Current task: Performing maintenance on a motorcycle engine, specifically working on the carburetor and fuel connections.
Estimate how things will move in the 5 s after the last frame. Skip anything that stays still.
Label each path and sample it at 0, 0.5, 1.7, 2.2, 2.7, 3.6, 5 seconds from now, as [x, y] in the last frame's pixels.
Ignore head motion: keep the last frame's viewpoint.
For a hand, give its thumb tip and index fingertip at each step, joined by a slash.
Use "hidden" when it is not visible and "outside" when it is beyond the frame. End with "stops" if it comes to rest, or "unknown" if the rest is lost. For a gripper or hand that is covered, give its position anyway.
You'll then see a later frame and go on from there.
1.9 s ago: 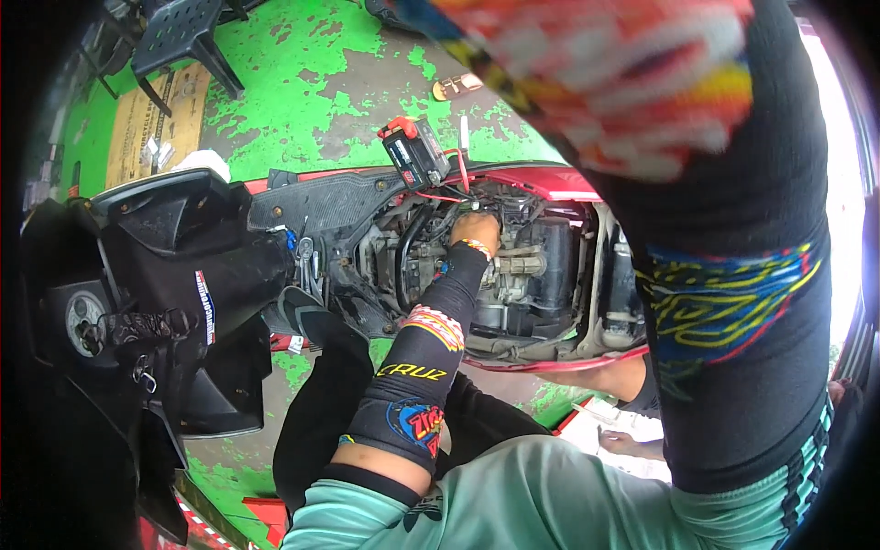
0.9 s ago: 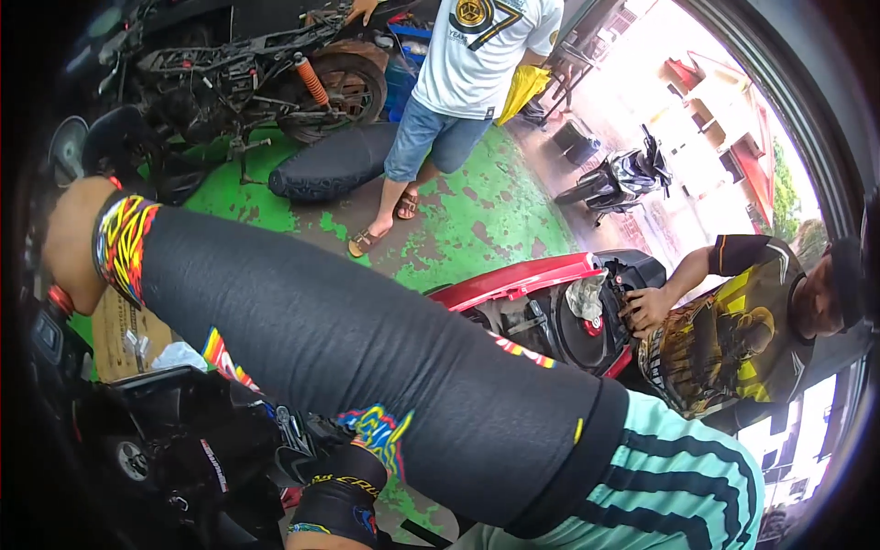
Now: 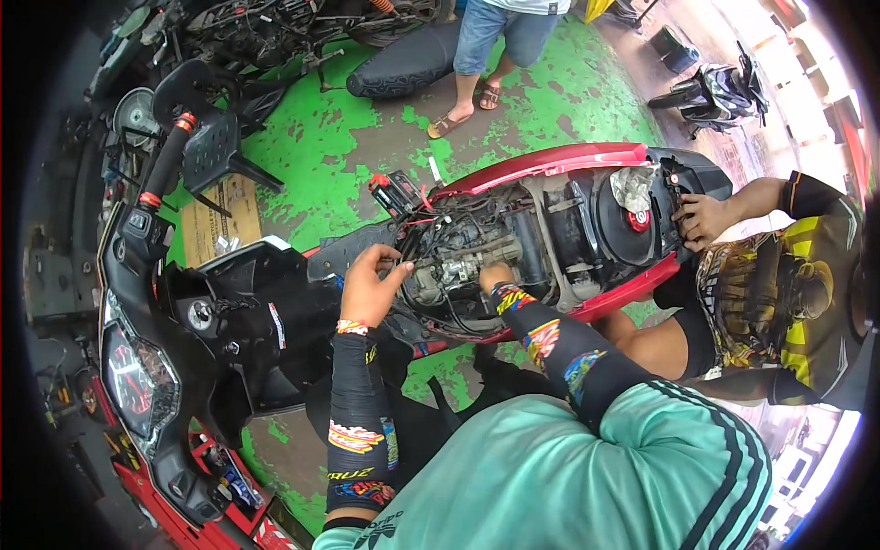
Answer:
left hand: [396, 284]/[381, 277] [399, 263]/[385, 244] [413, 249]/[398, 227] [412, 250]/[398, 229] [406, 251]/[392, 229] [410, 247]/[397, 226] [421, 249]/[405, 227]

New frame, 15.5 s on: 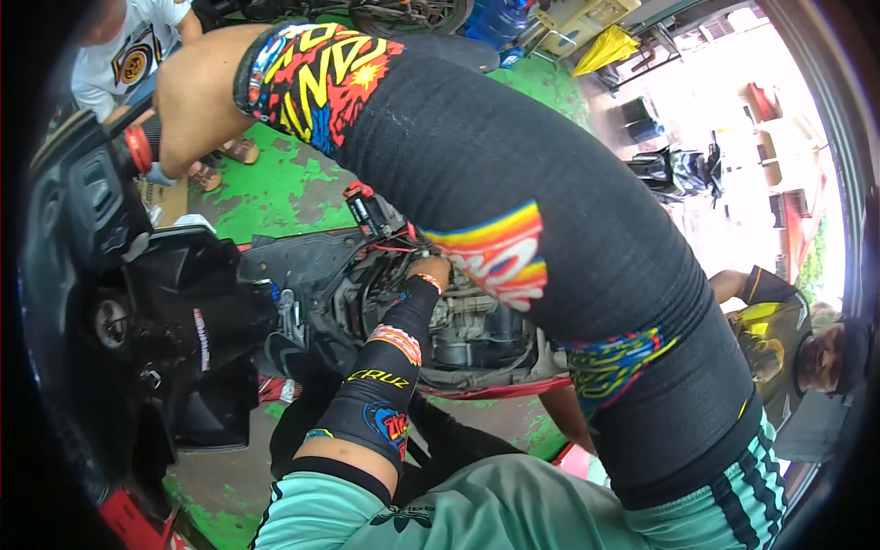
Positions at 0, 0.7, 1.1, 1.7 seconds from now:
black throttle grip with orange-red end rings: [171, 129] [191, 104] [210, 103] [182, 110]
right hand: [204, 159]/[224, 139] [203, 161]/[233, 144] [211, 152]/[233, 129] [200, 118]/[217, 84]

